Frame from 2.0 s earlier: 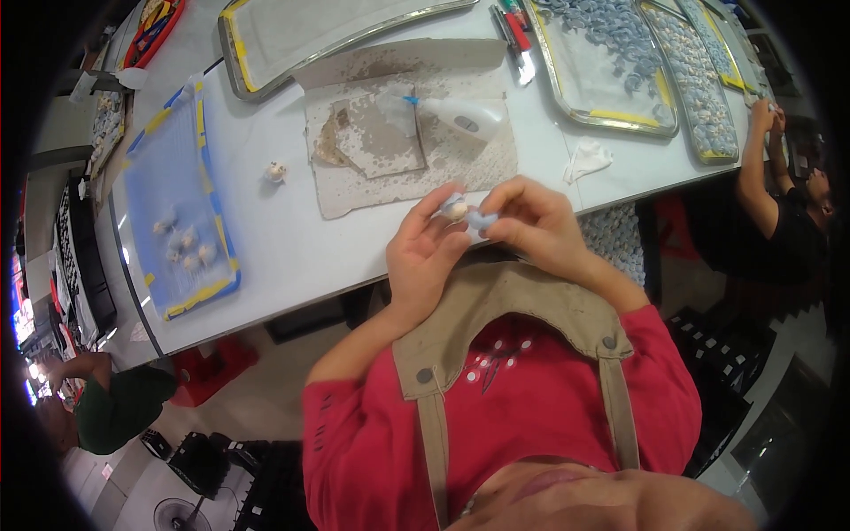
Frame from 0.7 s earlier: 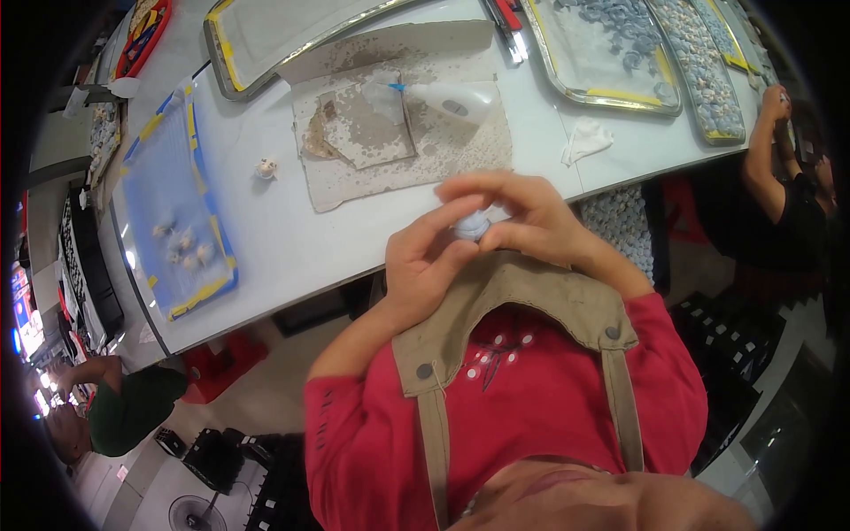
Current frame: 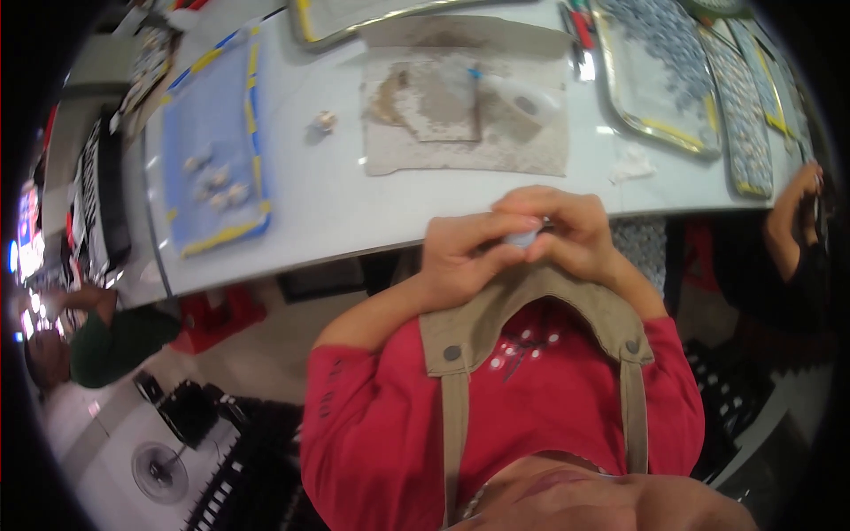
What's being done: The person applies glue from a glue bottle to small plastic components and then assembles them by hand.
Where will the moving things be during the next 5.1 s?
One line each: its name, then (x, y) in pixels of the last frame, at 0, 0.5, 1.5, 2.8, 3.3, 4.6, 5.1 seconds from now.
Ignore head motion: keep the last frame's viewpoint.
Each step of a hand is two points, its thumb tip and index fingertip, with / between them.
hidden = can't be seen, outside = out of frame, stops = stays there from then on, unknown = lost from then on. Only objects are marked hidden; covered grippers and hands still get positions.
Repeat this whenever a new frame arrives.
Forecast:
white glue bottle with blue nozzle: (519, 101) (519, 101) (607, 179) (590, 207) (548, 104) (517, 127) (517, 127)
small cream and blue plastic figurine: (361, 172) (235, 157) hidden hidden hidden hidden hidden
small light blue plastic cap: (522, 238) (237, 153) hidden hidden hidden hidden hidden
small cream and blue plastic figurine: (324, 122) (324, 122) (501, 193) (499, 200) (483, 193) (513, 192) (502, 199)
left hand: (518, 252)/(528, 226) (258, 156)/(236, 141) (507, 208)/(498, 165) (502, 215)/(494, 181) (485, 212)/(482, 177) (520, 221)/(514, 171) (506, 216)/(506, 179)
right hand: (522, 252)/(509, 206) (538, 168)/(540, 134) (602, 184)/(615, 161) (572, 209)/(600, 192) (548, 104)/(557, 97) (532, 213)/(532, 194) (531, 214)/(531, 204)

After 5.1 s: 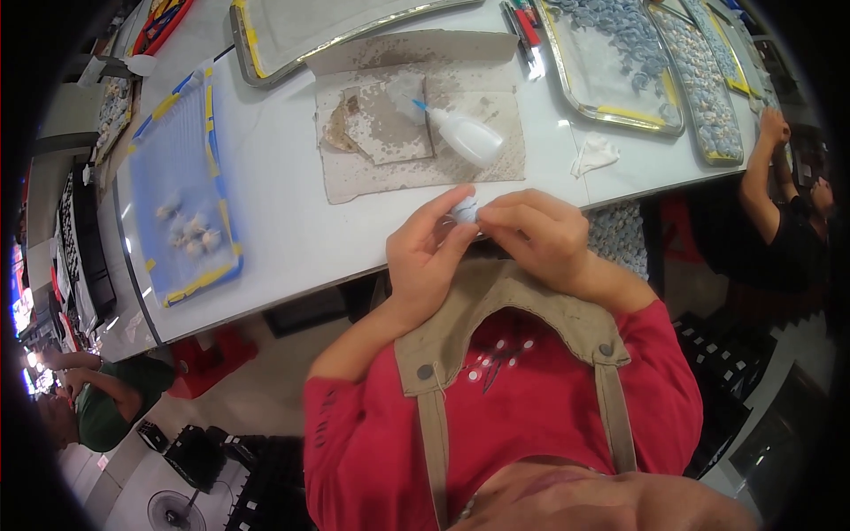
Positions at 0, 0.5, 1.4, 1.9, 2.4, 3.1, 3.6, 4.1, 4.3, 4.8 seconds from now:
small cream and blue plastic figurine: (462, 212) (471, 218) (489, 232) (501, 229) hidden hidden hidden hidden hidden hidden
small light blue plastic cap: (466, 210) (471, 215) (481, 237) (486, 242) (490, 248) hidden hidden hidden hidden hidden
small cream and blue plastic figurine: hidden hidden hidden hidden hidden hidden outside outside outside (282, 67)
left hand: (469, 228)/(465, 190) (474, 225)/(475, 198) (476, 249)/(481, 221) (486, 259)/(492, 219) (488, 260)/(497, 231) (193, 221)/(180, 213) (250, 58)/(242, 40) outside outside (311, 70)/(310, 43)
right hand: (494, 221)/(492, 213) (500, 217)/(497, 211) (487, 245)/(466, 205) (497, 263)/(470, 203) (496, 264)/(466, 221) (522, 149)/(515, 138) (525, 154)/(521, 143) (529, 165)/(529, 154) (529, 165)/(530, 152) (478, 161)/(488, 119)

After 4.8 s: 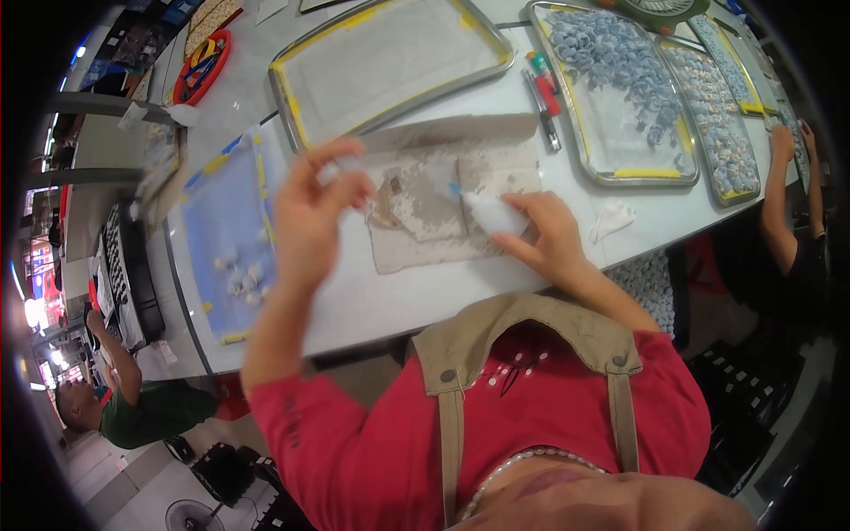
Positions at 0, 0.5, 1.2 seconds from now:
white glue bottle with blue nozzle: (494, 214) (562, 256) (553, 291)
small cream and blue plastic figurine: (335, 173) (483, 265) (480, 281)
left hand: (359, 172)/(355, 142) (486, 281)/(478, 252) (494, 296)/(483, 265)
right hand: (506, 236)/(514, 197) (558, 261)/(567, 232) (538, 292)/(563, 270)

